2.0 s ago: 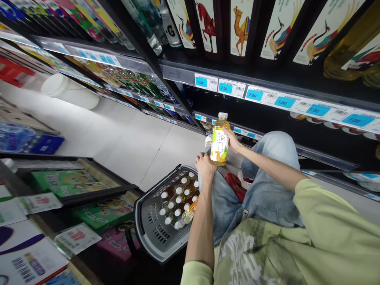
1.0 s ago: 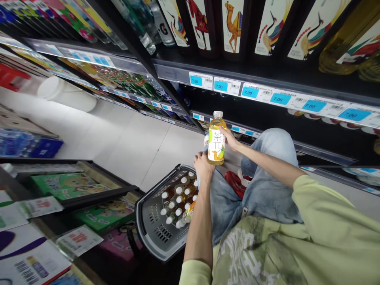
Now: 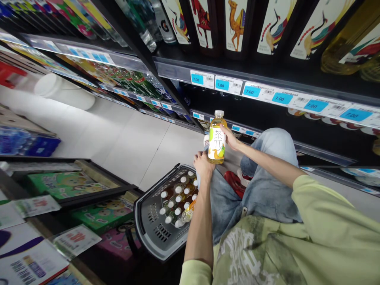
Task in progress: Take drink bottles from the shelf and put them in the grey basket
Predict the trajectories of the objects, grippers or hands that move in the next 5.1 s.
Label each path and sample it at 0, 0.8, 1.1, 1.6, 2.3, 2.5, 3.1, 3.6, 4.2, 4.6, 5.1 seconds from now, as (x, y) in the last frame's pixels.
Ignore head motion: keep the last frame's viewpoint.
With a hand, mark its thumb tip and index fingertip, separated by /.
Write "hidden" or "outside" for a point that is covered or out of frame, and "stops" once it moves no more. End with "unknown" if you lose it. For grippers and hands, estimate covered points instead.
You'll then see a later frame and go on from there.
left hand: (213, 156)/(207, 155) (213, 157)/(207, 155) (213, 156)/(207, 155) (213, 156)/(207, 155) (212, 156)/(207, 154) (215, 157)/(209, 156) (215, 158)/(210, 156) (215, 158)/(210, 155) (215, 159)/(213, 155) (224, 167)/(220, 164) (224, 167)/(221, 163)
right hand: (219, 126)/(216, 129) (219, 125)/(215, 127) (218, 125)/(215, 127) (219, 125)/(216, 127) (219, 125)/(215, 127) (218, 126)/(216, 129) (225, 125)/(218, 129) (226, 124)/(216, 129) (223, 125)/(216, 129) (214, 132)/(212, 136) (218, 123)/(208, 134)

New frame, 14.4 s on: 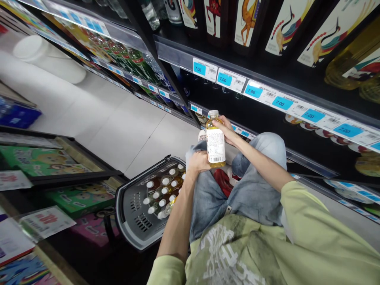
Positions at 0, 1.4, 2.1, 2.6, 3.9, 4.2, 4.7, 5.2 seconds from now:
yellow tea bottle with white label: (216, 141) (216, 141) (215, 141) (213, 148) (152, 220) (123, 217) (123, 209) (145, 193)
small dark handheld remote: hidden hidden hidden hidden (279, 200) (278, 200) (268, 193) (274, 195)
left hand: (215, 162)/(209, 161) (215, 163)/(209, 161) (211, 161)/(209, 161) (201, 163)/(201, 151) (119, 232)/(117, 237) (104, 220)/(99, 226) (121, 204)/(111, 212) (147, 194)/(140, 196)
right hand: (212, 121)/(216, 122) (212, 121)/(215, 122) (210, 125)/(212, 120) (204, 155)/(204, 131) (271, 191)/(270, 192) (269, 191)/(268, 192) (268, 189)/(264, 189) (268, 187)/(263, 186)

